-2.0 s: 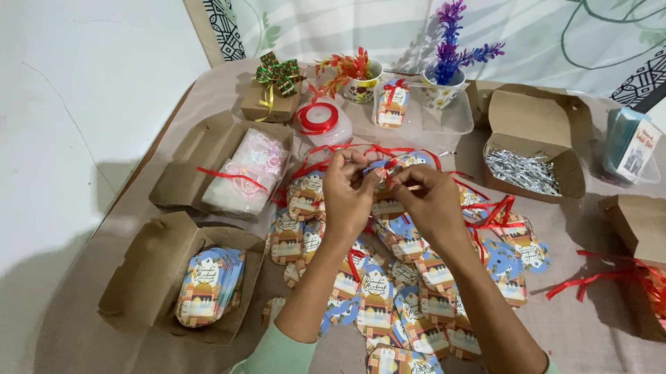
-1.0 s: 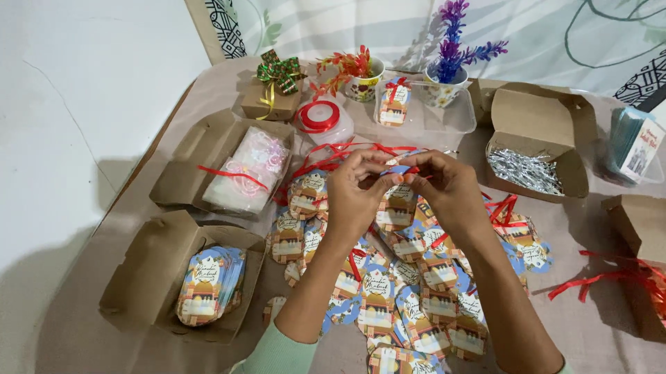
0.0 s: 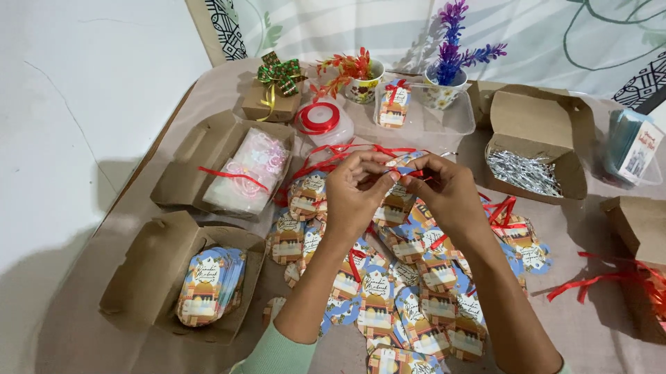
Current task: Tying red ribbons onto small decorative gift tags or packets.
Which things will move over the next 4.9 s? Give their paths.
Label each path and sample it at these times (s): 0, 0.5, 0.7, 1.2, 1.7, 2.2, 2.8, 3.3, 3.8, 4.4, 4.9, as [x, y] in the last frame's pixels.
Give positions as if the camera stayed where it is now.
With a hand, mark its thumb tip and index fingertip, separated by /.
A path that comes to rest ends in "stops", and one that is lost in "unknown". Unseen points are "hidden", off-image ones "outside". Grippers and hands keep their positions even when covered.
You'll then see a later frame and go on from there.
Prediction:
printed gift tag with red bow: [395, 195] [397, 195] [398, 195] [396, 194] [396, 194] [396, 192] [393, 191] [396, 190] [384, 184] [437, 114] [400, 102]
left hand: [395, 174]/[386, 159] [395, 179]/[390, 173] [400, 182]/[401, 177] [395, 178]/[401, 168] [393, 176]/[401, 167] [393, 176]/[401, 169] [389, 174]/[396, 163] [393, 176]/[402, 164] [378, 168]/[381, 152] [371, 180]/[375, 168] [374, 176]/[377, 167]
right hand: [403, 179]/[403, 173] [409, 174]/[405, 171] [409, 176]/[407, 173] [402, 175]/[401, 173] [401, 176]/[401, 174] [399, 175]/[398, 173] [401, 166]/[397, 169] [402, 172]/[401, 172] [389, 192]/[392, 197] [447, 127]/[449, 122] [421, 105]/[414, 112]

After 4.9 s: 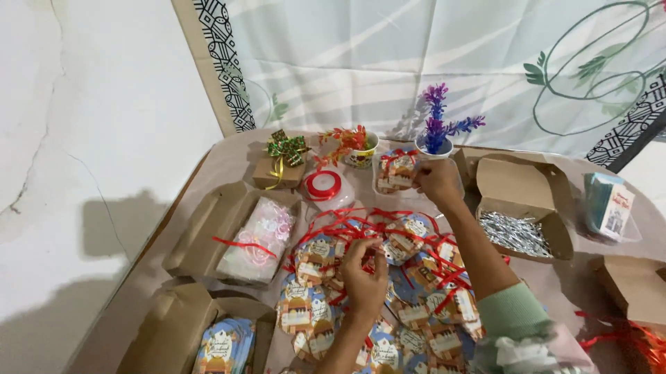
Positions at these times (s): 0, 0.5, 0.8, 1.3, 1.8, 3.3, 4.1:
right hand: [418, 174]/[411, 181] [411, 184]/[407, 182] [401, 182]/[404, 183] [416, 182]/[417, 185] [408, 183]/[405, 181] [406, 184]/[410, 184] [477, 204]/[474, 202]

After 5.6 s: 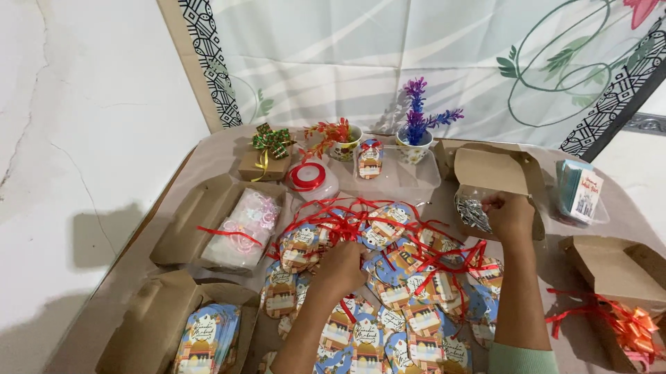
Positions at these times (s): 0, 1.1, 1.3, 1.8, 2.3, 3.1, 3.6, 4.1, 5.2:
silver twist tie: [483, 206] [378, 219] [376, 217] [375, 221] [364, 222] [373, 219] stops
left hand: [366, 277]/[368, 267] [363, 212]/[366, 213] [358, 210]/[361, 210] [376, 215]/[375, 216] [352, 209]/[359, 218] [346, 227]/[348, 227] [341, 274]/[346, 276] [336, 284]/[338, 285] [340, 275]/[342, 277]
right hand: [490, 208]/[484, 202] [390, 225]/[387, 221] [393, 224]/[391, 221] [375, 231]/[375, 231] [369, 231]/[369, 231] [380, 225]/[379, 227] [390, 221]/[389, 221] stops

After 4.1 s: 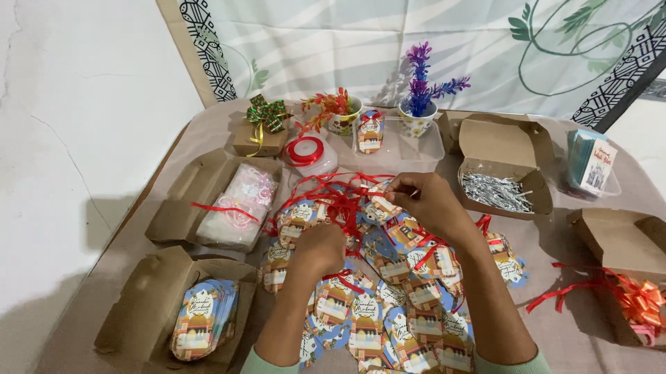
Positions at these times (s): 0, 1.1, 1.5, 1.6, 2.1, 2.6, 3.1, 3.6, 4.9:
silver twist tie: [377, 193] [373, 194] [374, 194] [373, 195] [371, 196] [374, 189] [367, 194] [373, 194] [351, 186]
short red ribbon: [350, 225] [349, 225] [366, 224] [366, 221] [366, 207] [368, 204] [361, 195] [354, 193] [362, 186]
left hand: [333, 262]/[335, 262] [337, 252]/[339, 255] [358, 226]/[359, 221] [360, 223]/[362, 218] [355, 203]/[359, 199] [362, 208]/[373, 187] [361, 199]/[362, 195] [350, 194]/[351, 188] [355, 193]/[342, 179]
right hand: [391, 197]/[387, 197] [390, 200]/[386, 200] [389, 200]/[384, 201] [380, 201]/[376, 204] [377, 203]/[376, 206] [376, 200]/[376, 207] [382, 197]/[374, 196] [381, 199]/[377, 194] [354, 202]/[358, 200]

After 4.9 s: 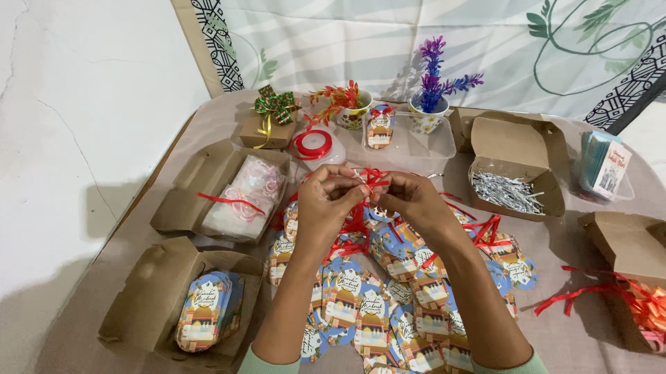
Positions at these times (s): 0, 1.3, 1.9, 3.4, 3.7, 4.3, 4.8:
short red ribbon: [373, 182] [371, 195] [368, 189] [368, 189] [366, 187] [371, 192] [371, 190]
left hand: [368, 188]/[354, 173] [367, 201]/[361, 178] [370, 202]/[365, 180] [370, 196]/[366, 178] [367, 196]/[362, 173] [374, 200]/[367, 172] [375, 200]/[366, 175]
right hand: [366, 197]/[369, 196] [379, 191]/[370, 192] [372, 195]/[369, 190] [372, 187]/[372, 183] [369, 188]/[374, 174] [374, 191]/[374, 190] [375, 191]/[374, 190]

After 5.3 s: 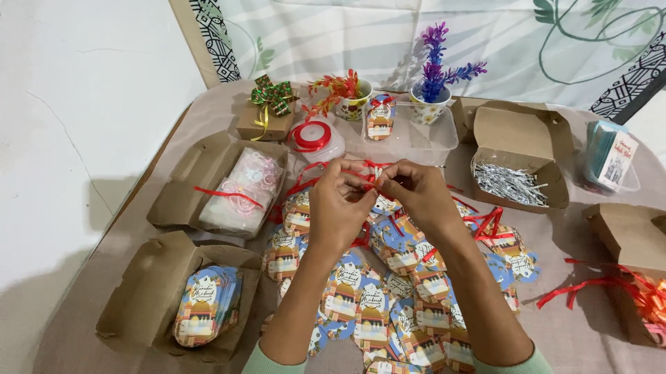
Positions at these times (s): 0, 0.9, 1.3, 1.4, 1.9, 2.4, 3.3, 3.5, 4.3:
short red ribbon: [370, 182] [369, 182] [375, 186] [376, 186] [378, 189] [378, 186] [378, 186] [379, 188] [382, 192]
left hand: [374, 193]/[361, 168] [372, 190]/[361, 169] [378, 190]/[369, 169] [378, 190]/[374, 172] [381, 191]/[381, 169] [377, 188]/[376, 166] [375, 190]/[374, 171] [376, 191]/[374, 174] [377, 194]/[381, 187]
right hand: [379, 185]/[374, 183] [375, 180]/[373, 179] [384, 176]/[379, 180] [385, 174]/[378, 180] [387, 173]/[380, 179] [384, 170]/[381, 174] stops

